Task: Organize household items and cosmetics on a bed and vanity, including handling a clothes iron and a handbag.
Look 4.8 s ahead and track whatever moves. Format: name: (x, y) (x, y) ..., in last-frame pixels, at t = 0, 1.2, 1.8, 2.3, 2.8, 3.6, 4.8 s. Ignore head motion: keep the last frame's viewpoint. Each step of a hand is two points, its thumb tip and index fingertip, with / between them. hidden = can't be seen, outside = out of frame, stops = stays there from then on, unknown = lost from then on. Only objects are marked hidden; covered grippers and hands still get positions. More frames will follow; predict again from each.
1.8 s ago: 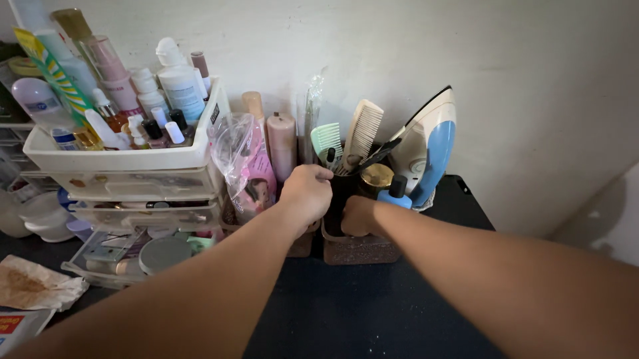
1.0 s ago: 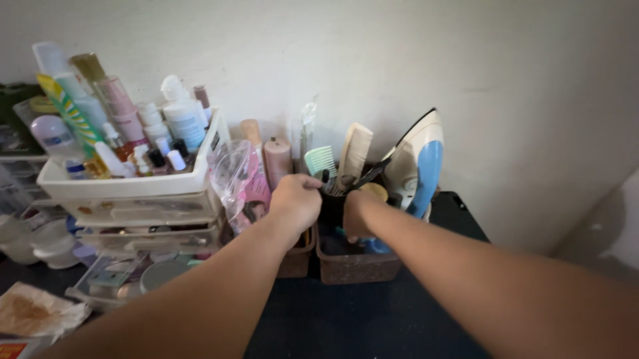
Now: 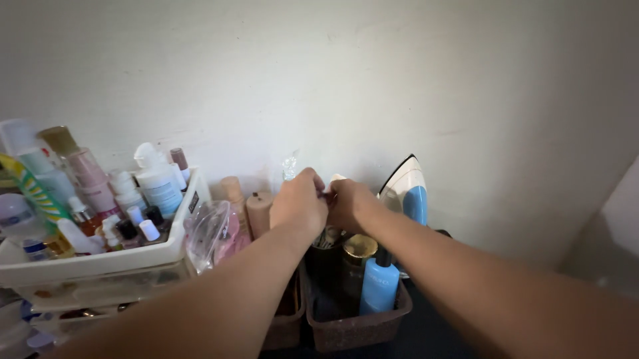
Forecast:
left hand: (321, 198)/(321, 190) (139, 205)/(155, 194) outside outside outside outside outside
right hand: (326, 220)/(327, 200) (172, 151)/(168, 150) outside outside outside outside outside/(122, 358)

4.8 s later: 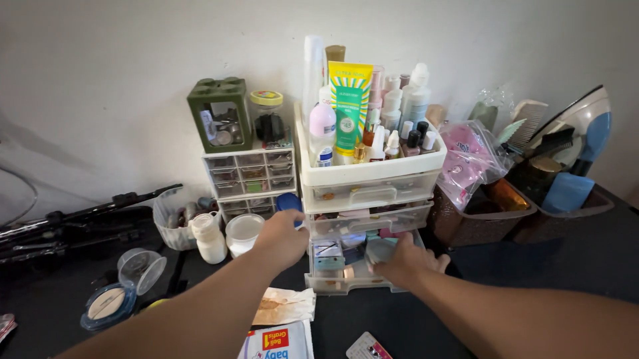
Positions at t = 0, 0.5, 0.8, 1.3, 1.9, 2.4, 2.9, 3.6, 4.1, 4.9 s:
round grey tin: (380, 253) (382, 254) (379, 262) (404, 223) (415, 227) (415, 235) (408, 232) (397, 232) (253, 235) (230, 221)
clear plastic drawer of makeup: (367, 221) (373, 222) (374, 225) (366, 232) (375, 256) (381, 261) (379, 262) (357, 230) (375, 229) (375, 229)
left hand: (304, 230)/(301, 219) (326, 232)/(326, 225) (319, 231)/(322, 226) (341, 248)/(356, 232) (349, 279)/(353, 272) (350, 284)/(355, 281) (354, 288)/(359, 279) (347, 234)/(342, 226) (213, 243)/(218, 242) (194, 241)/(198, 240)
right hand: (372, 271)/(405, 245) (379, 275)/(400, 236) (380, 284)/(388, 242) (402, 244)/(422, 206) (406, 252)/(432, 218) (405, 264)/(430, 226) (409, 261)/(421, 222) (401, 246)/(401, 214) (264, 253)/(246, 225) (235, 235)/(229, 206)

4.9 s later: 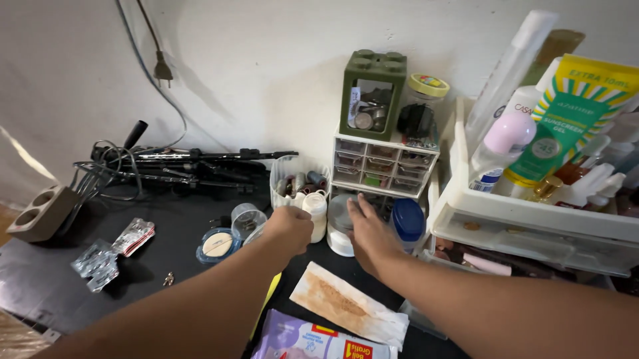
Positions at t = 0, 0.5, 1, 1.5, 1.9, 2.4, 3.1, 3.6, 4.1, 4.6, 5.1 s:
round grey tin: (342, 211) (354, 218) stops
clear plastic drawer of makeup: (509, 274) (509, 274) (509, 274) (509, 274) (509, 274) (509, 274) (592, 318) outside stops
clear plastic drawer of toiletries: (424, 317) (424, 317) (424, 317) (424, 317) (424, 317) (424, 317) outside (601, 347) outside stops
left hand: (309, 227)/(312, 226) (357, 251)/(359, 258) (346, 277)/(341, 277) (360, 284)/(367, 288) (421, 334)/(419, 335) (469, 325)/(462, 310) (522, 312)/(523, 281) (501, 302)/(517, 277) (450, 311)/(462, 307) (451, 326)/(462, 327) (442, 331)/(455, 326)
right hand: (352, 235)/(351, 199) (381, 269)/(380, 266) (397, 273)/(393, 274) (409, 292)/(393, 289) outside/(498, 355) outside outside/(559, 357) (518, 340)/(533, 318) outside outside outside

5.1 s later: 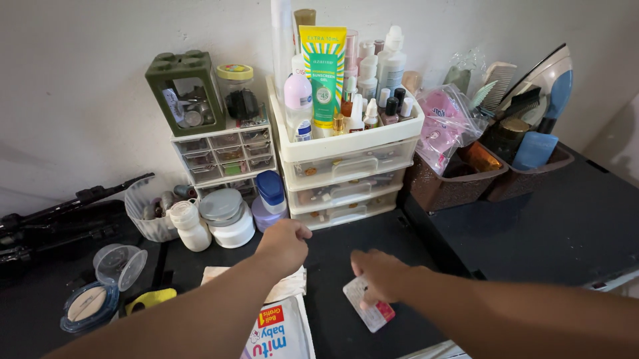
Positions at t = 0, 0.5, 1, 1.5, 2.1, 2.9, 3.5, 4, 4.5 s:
pink and silver blister pack: (368, 303) (285, 212) (302, 125) (324, 125) stops
purple baby wipes pack: (277, 331) (277, 331) (277, 331) (277, 331) (277, 331) (240, 352) (339, 324) (360, 279) (361, 238)
stained white wipe: (285, 285) (285, 285) (285, 285) (285, 285) (285, 285) (285, 285) (285, 285) (285, 285) (258, 251)
left hand: (298, 245)/(307, 238) (270, 223)/(275, 213) (245, 221)/(248, 210) (213, 257)/(214, 247) (198, 289)/(194, 291) (191, 317)/(186, 318) (278, 303)/(279, 308) (331, 267)/(337, 263) (264, 271)/(267, 272)
right hand: (367, 311)/(360, 277) (291, 213)/(300, 200) (320, 110)/(319, 102) (340, 123)/(325, 104) (312, 224)/(316, 220) (286, 328)/(273, 307) (366, 284)/(354, 277) (378, 305)/(385, 264) (381, 258)/(382, 226)

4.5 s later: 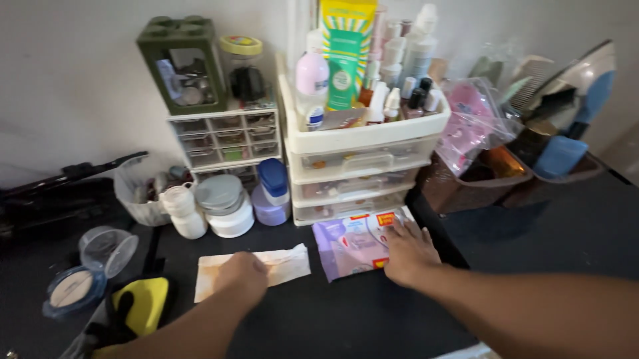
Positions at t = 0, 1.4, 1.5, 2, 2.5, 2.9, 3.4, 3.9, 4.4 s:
purple baby wipes pack: (365, 243) (365, 229) stops
stained white wipe: (254, 270) (237, 246) (238, 244) (242, 225) (225, 237) (216, 241) (218, 247) (232, 250) (227, 256)
left hand: (260, 271)/(263, 273) (205, 289)/(217, 269) (207, 288)/(217, 268) (218, 272)/(222, 249) (173, 253)/(181, 244) (123, 280)/(133, 266) (127, 288)/(137, 273) (139, 285)/(148, 277) (136, 291)/(145, 284)
right hand: (385, 265)/(388, 230) (285, 239)/(288, 233) (286, 237)/(289, 231) (290, 219)/(291, 219) (279, 233)/(279, 218) (245, 259)/(244, 243) (263, 255)/(265, 251) (265, 245)/(269, 242) (256, 248)/(258, 247)

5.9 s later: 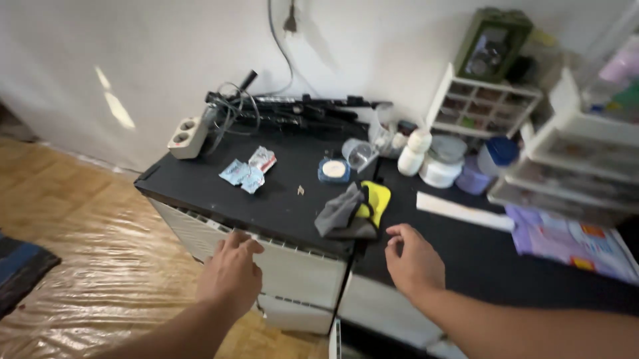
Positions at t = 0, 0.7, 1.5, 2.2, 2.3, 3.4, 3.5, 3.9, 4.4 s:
small clear lidded cup: (359, 154) (359, 154) (359, 154) (359, 154) (359, 154) (396, 119) (394, 123) stops
left hand: (253, 265)/(260, 247) (253, 214)/(266, 185) (243, 213)/(254, 187) (309, 174)/(314, 159) (319, 165)/(324, 156) (384, 107)/(388, 103) (384, 115)/(386, 110) (331, 170)/(337, 149) (335, 166)/(336, 138)
right hand: (389, 242)/(390, 231) (348, 235)/(364, 210) (348, 224)/(361, 199) (381, 184)/(386, 172) (377, 180)/(384, 170) (413, 89)/(418, 100) (410, 96)/(415, 106) (398, 103)/(415, 98) (384, 113)/(393, 106)

